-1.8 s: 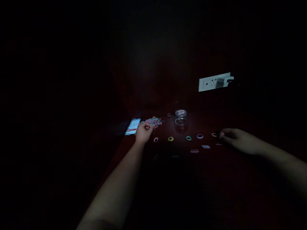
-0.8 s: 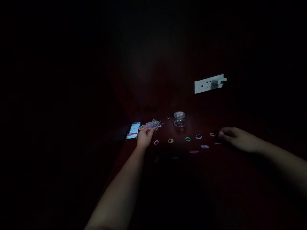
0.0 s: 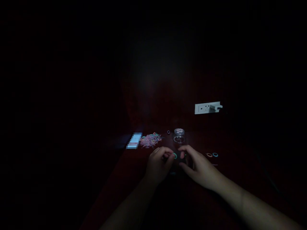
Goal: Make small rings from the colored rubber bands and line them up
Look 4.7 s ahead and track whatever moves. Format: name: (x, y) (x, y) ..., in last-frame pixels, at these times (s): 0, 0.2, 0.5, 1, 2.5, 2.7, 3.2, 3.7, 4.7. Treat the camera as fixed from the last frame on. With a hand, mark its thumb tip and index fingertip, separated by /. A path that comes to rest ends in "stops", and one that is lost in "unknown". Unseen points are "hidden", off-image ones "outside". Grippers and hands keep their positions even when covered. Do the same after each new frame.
green rubber band: (175, 156) (179, 161) (184, 164) stops
left hand: (172, 155)/(173, 154) (178, 159)/(176, 161) (181, 164)/(179, 165) (181, 163)/(180, 163) (182, 167)/(184, 163) (182, 167)/(184, 164) (183, 168)/(185, 165) (183, 169)/(182, 167) (182, 167)/(181, 167)
right hand: (183, 165)/(179, 154) (184, 167)/(179, 159) (185, 168)/(183, 165) (187, 166)/(183, 165) (188, 165)/(187, 167) (188, 166)/(187, 167) (187, 167)/(190, 171) stops

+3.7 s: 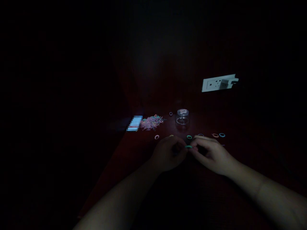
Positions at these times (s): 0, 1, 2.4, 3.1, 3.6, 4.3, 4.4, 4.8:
green rubber band: (189, 147) (188, 147) (189, 147) (189, 134) (188, 137) stops
left hand: (186, 150)/(185, 147) (185, 148)/(183, 148) (186, 150)/(187, 149) (149, 130)/(151, 129) (152, 134)/(155, 130) (152, 132)/(154, 128) (152, 132)/(154, 128) (153, 128)/(154, 126)
right hand: (191, 150)/(195, 153) (192, 148)/(194, 151) (192, 147)/(195, 152) (193, 134)/(193, 136) (193, 138)/(191, 138) (202, 136)/(200, 138) stops

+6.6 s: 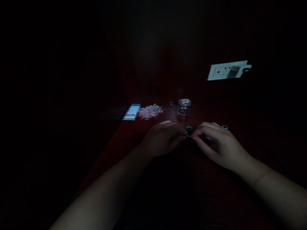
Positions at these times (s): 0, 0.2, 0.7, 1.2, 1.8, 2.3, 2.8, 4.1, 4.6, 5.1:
blue rubber band: (189, 136) (189, 139) (189, 140) (188, 139) (189, 141) (189, 140) (185, 138) (188, 140) (188, 141) (182, 138)
left hand: (185, 138)/(187, 134) (187, 140)/(189, 137) (187, 139)/(188, 138) (185, 142)/(188, 140) (185, 141)/(186, 141) (183, 140)/(184, 140) (180, 138)/(181, 138) (184, 142)/(184, 137) (184, 142)/(184, 141) (176, 140)/(177, 139)
right hand: (195, 138)/(194, 140) (193, 139)/(192, 141) (193, 142)/(192, 141) (194, 141)/(193, 143) (193, 144)/(196, 146) (195, 143)/(196, 145) (198, 137)/(197, 139) (193, 140)/(192, 143) stops

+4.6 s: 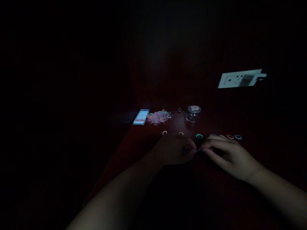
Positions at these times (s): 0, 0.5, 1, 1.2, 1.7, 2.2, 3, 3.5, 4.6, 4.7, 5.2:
blue rubber band: (199, 150) (192, 146) (188, 148) (195, 148) (198, 151) (199, 151) (189, 145) (186, 148) (185, 153) stops
left hand: (195, 151)/(195, 150) (187, 148)/(187, 147) (184, 149)/(184, 148) (189, 150)/(189, 150) (193, 152)/(194, 151) (194, 152)/(194, 152) (183, 146)/(183, 146) (182, 146)/(181, 147) (181, 149)/(183, 150) (182, 151)/(184, 148) (183, 153)/(184, 151)

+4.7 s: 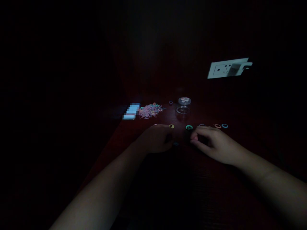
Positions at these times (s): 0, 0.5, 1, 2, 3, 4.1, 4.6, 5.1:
left hand: (172, 142)/(174, 140) (173, 145)/(174, 142) (174, 143)/(174, 143) (173, 141)/(172, 142) (150, 123)/(145, 116) (148, 118)/(150, 117) (170, 129)/(171, 129) (178, 134)/(179, 135)
right hand: (192, 141)/(193, 143) (192, 141)/(194, 143) (192, 141)/(193, 143) (192, 140)/(193, 143) (193, 138)/(194, 142) (215, 115)/(214, 119) (203, 125)/(202, 126) (192, 137)/(190, 135)

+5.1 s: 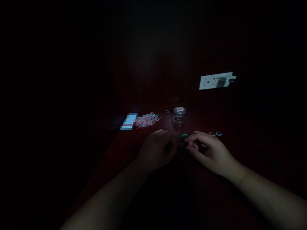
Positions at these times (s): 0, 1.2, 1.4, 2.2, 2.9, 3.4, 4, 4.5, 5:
pale pink rubber band: (180, 144) (184, 145) (184, 146) (184, 146) (184, 149) stops
left hand: (173, 144)/(174, 146) (180, 148)/(179, 147) (180, 148)/(179, 148) (180, 149)/(180, 147) (182, 151)/(181, 150) (182, 152)/(182, 152) (183, 152)/(183, 151) (182, 152)/(182, 151) (181, 152)/(180, 152)
right hand: (187, 147)/(185, 145) (189, 147)/(188, 148) (189, 146)/(188, 147) (190, 147)/(190, 149) (189, 150)/(188, 153) (188, 151)/(188, 155) (188, 150)/(188, 154) (188, 151)/(189, 154) (189, 152)/(193, 155)

